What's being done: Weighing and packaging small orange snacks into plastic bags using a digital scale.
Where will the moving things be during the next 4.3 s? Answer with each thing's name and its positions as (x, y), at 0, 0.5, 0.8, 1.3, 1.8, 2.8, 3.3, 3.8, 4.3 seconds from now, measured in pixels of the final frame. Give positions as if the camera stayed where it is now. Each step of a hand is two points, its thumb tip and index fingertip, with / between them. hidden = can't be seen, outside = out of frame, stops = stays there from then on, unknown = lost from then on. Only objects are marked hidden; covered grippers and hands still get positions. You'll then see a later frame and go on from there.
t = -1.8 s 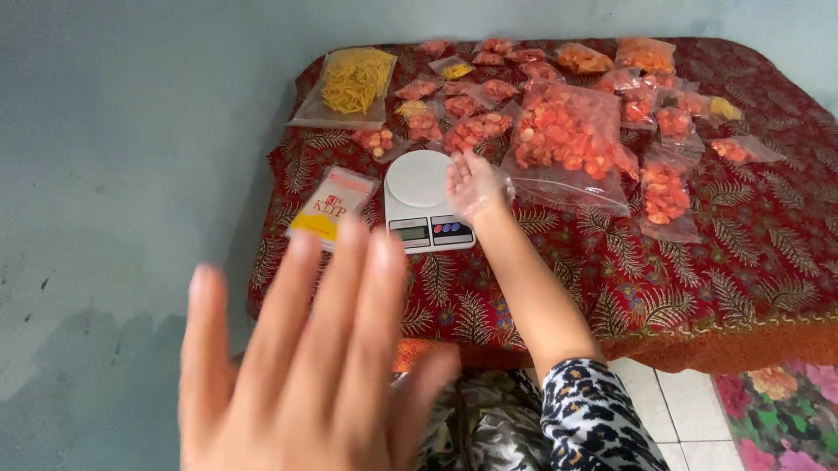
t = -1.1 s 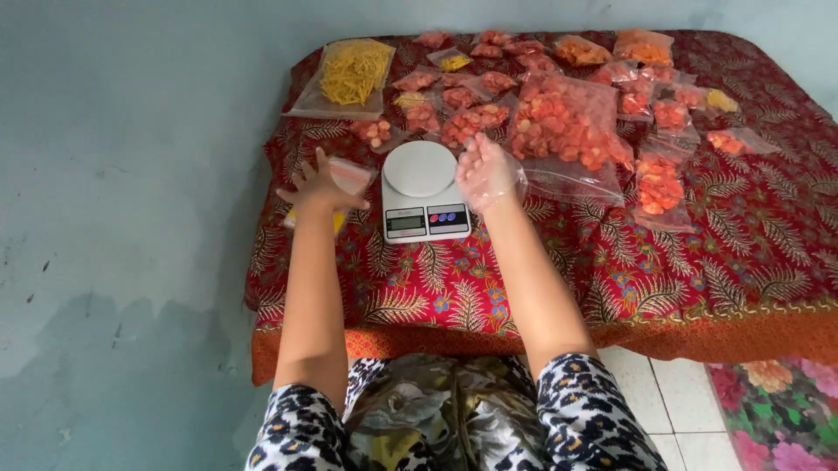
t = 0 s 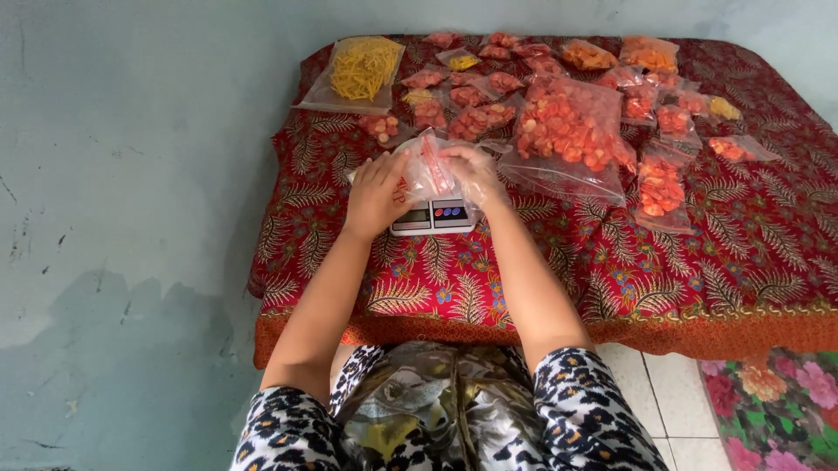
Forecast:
left hand: (412, 205)/(407, 150) (410, 207)/(412, 154) (411, 207)/(414, 156) (414, 205)/(421, 160) (421, 210)/(430, 165) (418, 210)/(394, 149) (415, 209)/(397, 150) (420, 204)/(411, 156) (419, 200)/(402, 151)

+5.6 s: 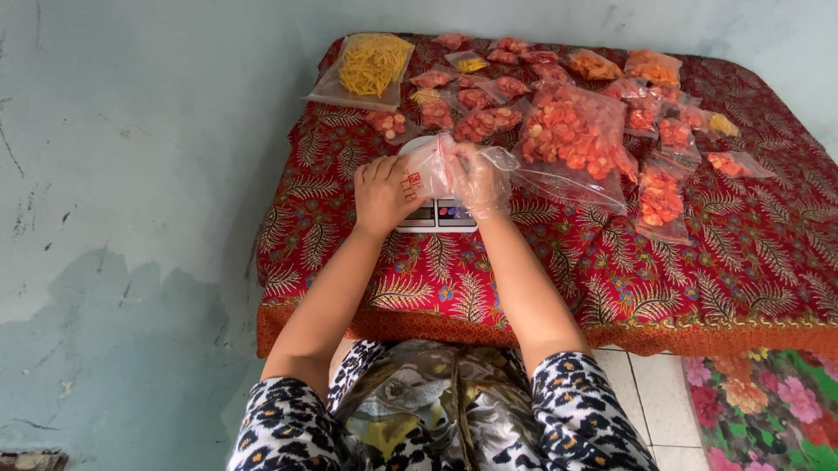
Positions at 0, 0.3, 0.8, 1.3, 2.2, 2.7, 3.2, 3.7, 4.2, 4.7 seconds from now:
KLIP pack of plastic bags: (414, 175) (414, 171) (345, 176) (356, 175) stops
small clear zip bag: hidden (463, 156) (485, 140) (442, 175) (441, 181) (442, 181) (447, 179) (445, 177) (444, 178) (451, 176)
left hand: (423, 197)/(408, 156) (419, 193)/(405, 154) (380, 182)/(362, 146) (428, 187)/(432, 170) (434, 178)/(429, 168) (443, 181)/(443, 177) (455, 189)/(453, 187) (460, 191)/(459, 194) (458, 193)/(459, 196) (448, 176)/(451, 168)
right hand: (453, 157)/(453, 152) (478, 143)/(474, 142) (512, 134)/(514, 137) (440, 159)/(444, 158) (430, 153)/(433, 159) (440, 182)/(440, 163) (459, 160)/(455, 141) (446, 157)/(456, 160) (441, 158)/(456, 161) (448, 156)/(456, 160)

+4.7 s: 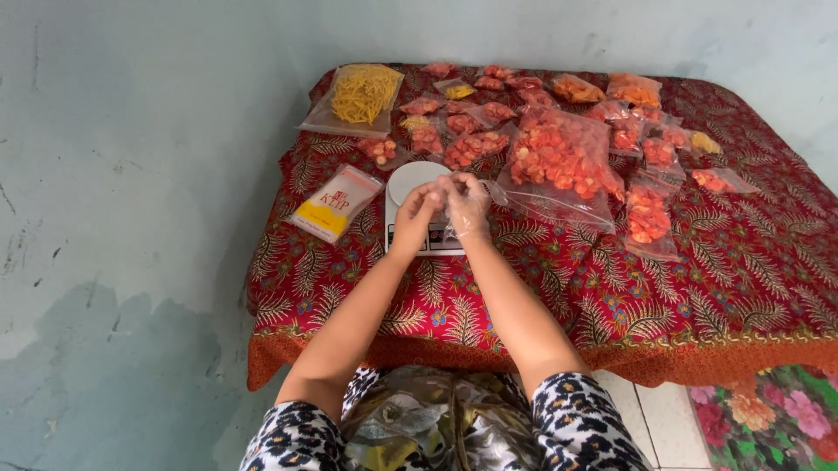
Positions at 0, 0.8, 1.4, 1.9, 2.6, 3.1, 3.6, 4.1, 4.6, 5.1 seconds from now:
small clear zip bag: (440, 195) (450, 204) (434, 226) (432, 237) (460, 253) (455, 255) (427, 219) (430, 209) (424, 198) (422, 187)
left hand: (436, 195)/(439, 187) (451, 208)/(456, 191) (433, 238)/(421, 217) (430, 265)/(436, 250) (470, 280)/(470, 271) (461, 287)/(465, 268) (426, 237)/(425, 235) (429, 226)/(429, 224) (424, 209)/(428, 200) (414, 184)/(410, 177)
right hand: (436, 176)/(444, 179) (463, 159)/(454, 176) (475, 236)/(478, 261) (473, 248)/(470, 268) (502, 257)/(502, 279) (495, 269)/(494, 284) (453, 231)/(462, 233) (454, 223)/(458, 223) (457, 218)/(461, 219) (436, 189)/(437, 185)

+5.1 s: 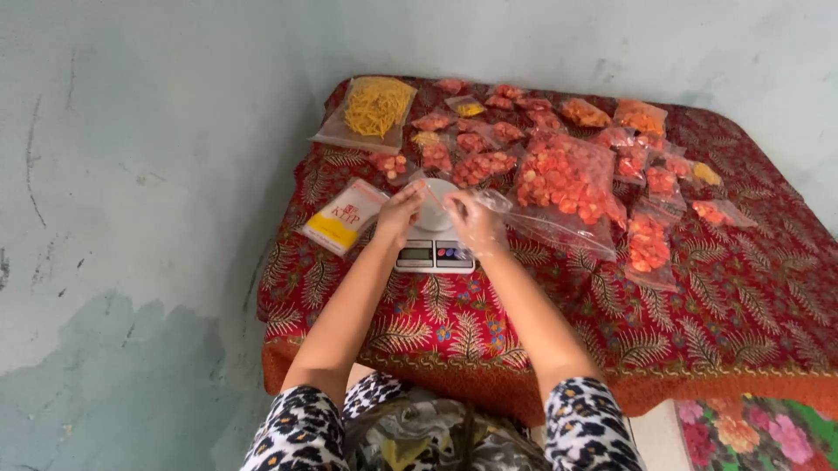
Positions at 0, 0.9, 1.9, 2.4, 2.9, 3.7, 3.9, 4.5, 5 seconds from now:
small clear zip bag: (431, 198) (419, 185) (426, 180) (424, 181) (424, 182) (431, 179) (428, 176) (430, 177) (420, 177)
right hand: (445, 200)/(446, 195) (430, 194)/(427, 187) (429, 205)/(426, 195) (426, 206)/(424, 199) (427, 203)/(427, 196) (427, 202)/(427, 197) (421, 209)/(424, 196) (428, 204)/(427, 199) (419, 212)/(418, 194)

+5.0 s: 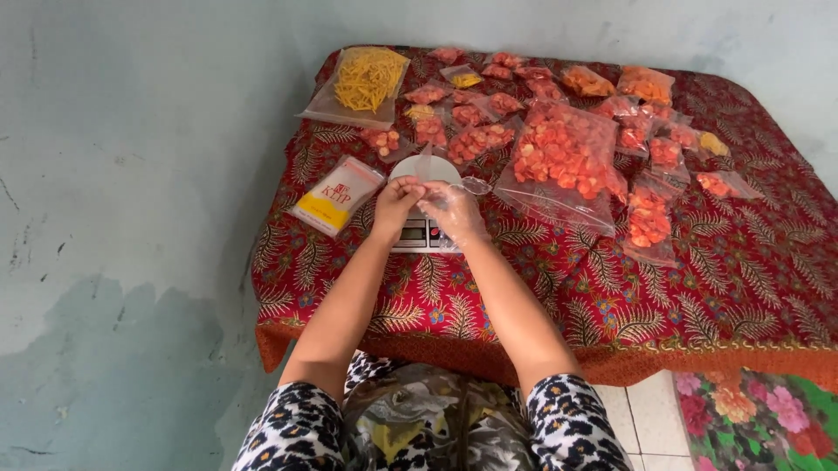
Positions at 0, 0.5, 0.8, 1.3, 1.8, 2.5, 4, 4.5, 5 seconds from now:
left hand: (422, 189)/(418, 180) (416, 187)/(410, 181) (422, 187)/(414, 181) (427, 187)/(423, 183) (421, 195)/(415, 182) (412, 194)/(404, 176) (413, 193)/(406, 170) (443, 201)/(438, 181) (408, 174)/(403, 163)
right hand: (422, 206)/(421, 188) (429, 192)/(423, 187) (420, 201)/(416, 185) (425, 198)/(425, 191) (437, 195)/(432, 193) (430, 194)/(426, 186) (429, 196)/(421, 194) (443, 168)/(433, 188) (428, 183)/(437, 162)

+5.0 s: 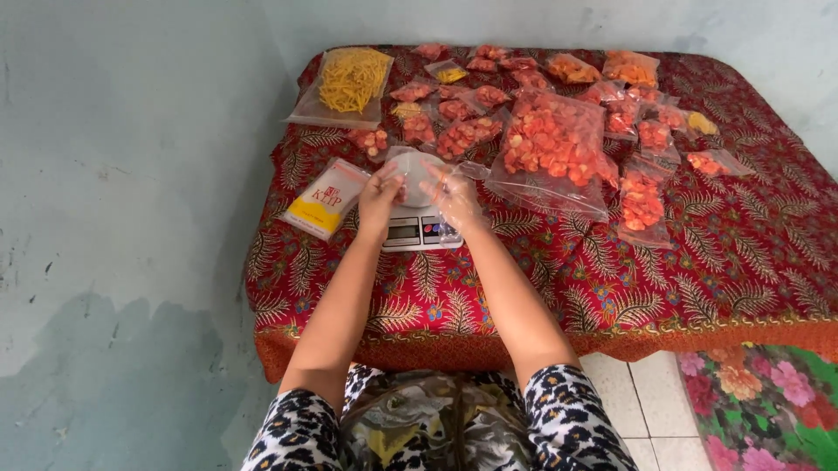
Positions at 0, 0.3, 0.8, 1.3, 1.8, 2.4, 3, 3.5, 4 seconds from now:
small clear zip bag: (411, 177) (405, 175) (412, 188) (411, 200) (410, 197) (410, 194) stops
handful of orange snacks: hidden hidden hidden hidden hidden hidden hidden (523, 182) (517, 204)
left hand: (400, 176)/(394, 165) (380, 170)/(382, 172) (410, 199)/(376, 148) (426, 214)/(422, 188) (427, 210)/(419, 183) stops
right hand: (419, 184)/(427, 163) (421, 188)/(421, 165) (423, 205)/(427, 166) (435, 198)/(443, 195) (524, 212)/(527, 202) (502, 181)/(506, 167) (506, 184)/(516, 173) (504, 186)/(512, 178) (513, 195)/(511, 191)

